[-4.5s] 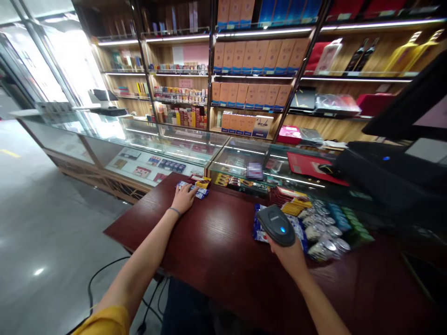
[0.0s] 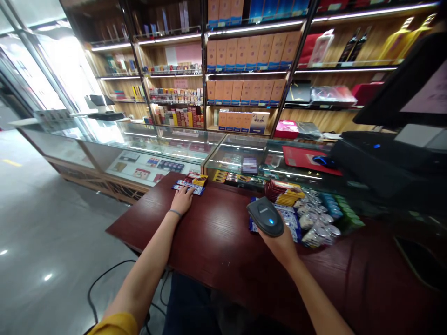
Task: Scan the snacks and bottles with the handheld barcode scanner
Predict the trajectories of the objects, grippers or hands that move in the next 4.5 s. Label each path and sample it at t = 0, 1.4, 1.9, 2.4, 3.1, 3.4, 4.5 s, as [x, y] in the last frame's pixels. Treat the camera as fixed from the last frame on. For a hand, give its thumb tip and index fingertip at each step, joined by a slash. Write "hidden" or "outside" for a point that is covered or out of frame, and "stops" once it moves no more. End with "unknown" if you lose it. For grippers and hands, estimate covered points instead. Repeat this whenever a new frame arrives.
gray handheld barcode scanner: [265, 217] [250, 225] [269, 213] [300, 213] [352, 213] [338, 212] [271, 217]
blue and white snack stick: [189, 185] [200, 193] [213, 191] [270, 202] [280, 208] [274, 205] [274, 205]
blue and white snack stick: [187, 190] [187, 190] [187, 190] [187, 190] [187, 190] [187, 190] [197, 195]
left hand: [191, 195]/[195, 189] [199, 188]/[201, 189] [212, 192]/[213, 187] [260, 204]/[265, 201] [277, 212]/[282, 210] [247, 198]/[251, 195] [195, 198]/[202, 193]
right hand: [256, 225]/[260, 212] [249, 238]/[250, 224] [264, 225]/[267, 211] unknown

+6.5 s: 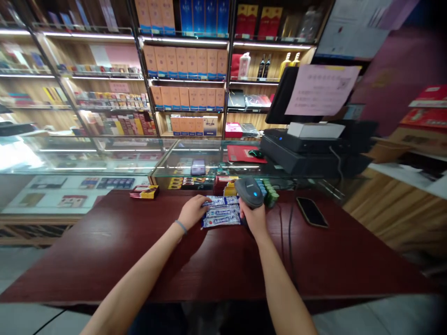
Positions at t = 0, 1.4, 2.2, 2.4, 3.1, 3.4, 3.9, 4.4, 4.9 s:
gray handheld barcode scanner: [249, 192] [239, 195] [212, 196] [212, 195] [219, 191] [224, 200] [215, 202] [220, 196] [265, 175]
red and yellow snack packet: [146, 189] [146, 189] [146, 189] [146, 191] [171, 186] [180, 185] [173, 188] [175, 187] [220, 177]
left hand: [208, 206]/[211, 202] [185, 197]/[189, 191] [149, 198]/[154, 190] [148, 198]/[153, 191] [168, 189]/[166, 188] [178, 189]/[176, 186] [172, 193]/[168, 188] [176, 192]/[172, 188] [215, 180]/[221, 175]
right hand: [238, 198]/[242, 198] [227, 201]/[231, 213] [207, 207]/[210, 196] [207, 204]/[210, 195] [214, 201]/[219, 188] [221, 210]/[221, 195] [213, 214]/[213, 200] [217, 207]/[217, 197] [253, 182]/[256, 194]

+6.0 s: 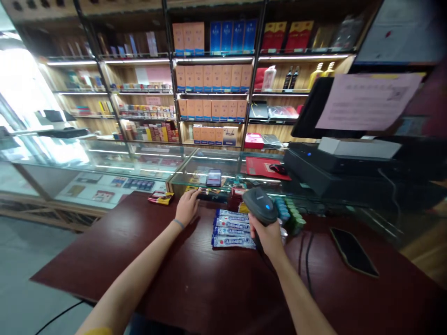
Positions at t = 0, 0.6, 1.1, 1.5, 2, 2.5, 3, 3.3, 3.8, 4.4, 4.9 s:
gray handheld barcode scanner: [261, 205] [227, 218] [229, 218] [223, 219] [217, 226] [248, 206] [293, 197] [309, 199] [304, 199] [241, 210] [221, 217]
red and yellow snack packet: [162, 196] [162, 196] [159, 194] [185, 204] [185, 202] [189, 197] [240, 189] [252, 193] [253, 191] hidden hidden
left hand: [199, 200]/[202, 192] [170, 206]/[171, 195] [163, 196]/[162, 191] [178, 205]/[179, 204] [179, 204]/[180, 201] [186, 198]/[185, 197] [235, 189]/[238, 185] [251, 198]/[257, 194] [251, 204]/[256, 192] [170, 203]/[171, 194] [173, 208]/[171, 199]
right hand: [248, 213]/[252, 227] [218, 228]/[223, 232] [218, 228]/[224, 226] [218, 231]/[223, 219] [217, 240]/[217, 226] [238, 215]/[243, 218] [278, 203]/[279, 217] [291, 202]/[291, 217] [287, 203]/[289, 219] [231, 218]/[237, 225] [214, 227]/[220, 226]

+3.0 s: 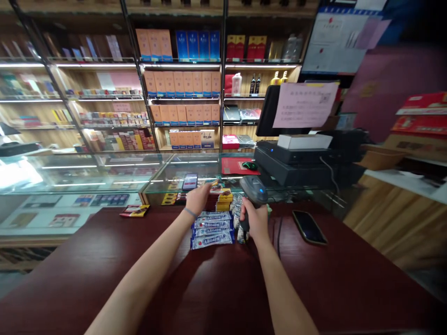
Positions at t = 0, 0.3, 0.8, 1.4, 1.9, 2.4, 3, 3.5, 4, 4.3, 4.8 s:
gray handheld barcode scanner: [254, 190] [265, 189] [263, 190] [212, 209] [195, 219] [198, 219] [197, 221] [193, 231] [193, 228] [202, 217] [244, 195]
red and yellow snack packet: [213, 189] [224, 191] [224, 190] hidden hidden hidden hidden hidden hidden hidden hidden
red and yellow snack packet: [135, 210] [135, 210] [135, 210] [135, 210] [137, 212] [135, 210] [149, 207] [151, 210] [150, 210] [154, 208] [179, 190]
left hand: [209, 190]/[211, 186] [224, 197]/[230, 192] [225, 202]/[228, 190] [144, 215]/[146, 205] [149, 219]/[146, 210] [142, 215]/[144, 211] [142, 213]/[142, 213] [144, 215]/[143, 214] [149, 214]/[145, 215] [153, 213]/[149, 213] [177, 194]/[174, 191]
right hand: [242, 197]/[245, 209] [252, 195]/[254, 207] [250, 196]/[253, 210] [204, 218]/[210, 224] [189, 230]/[196, 228] [191, 229]/[198, 229] [192, 232]/[197, 222] [192, 246]/[191, 227] [193, 242]/[194, 226] [197, 229]/[201, 218] [233, 202]/[236, 212]

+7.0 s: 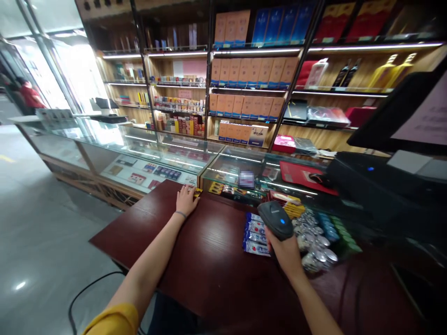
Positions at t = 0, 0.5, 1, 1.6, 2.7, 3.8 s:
gray handheld barcode scanner: [275, 219] [271, 220] [277, 221] [259, 228] [328, 221] [402, 237]
red and yellow snack packet: [193, 192] [194, 194] [194, 188] [221, 198] [238, 188] [297, 199]
left hand: [198, 198]/[196, 188] [201, 200]/[197, 193] [191, 188]/[193, 186] [206, 198]/[215, 195] [237, 190]/[232, 187] [299, 211]/[309, 206]
right hand: [264, 225]/[268, 233] [259, 227]/[264, 229] [264, 229]/[269, 225] [256, 239]/[260, 223] [312, 227]/[311, 237] [373, 237]/[368, 255]

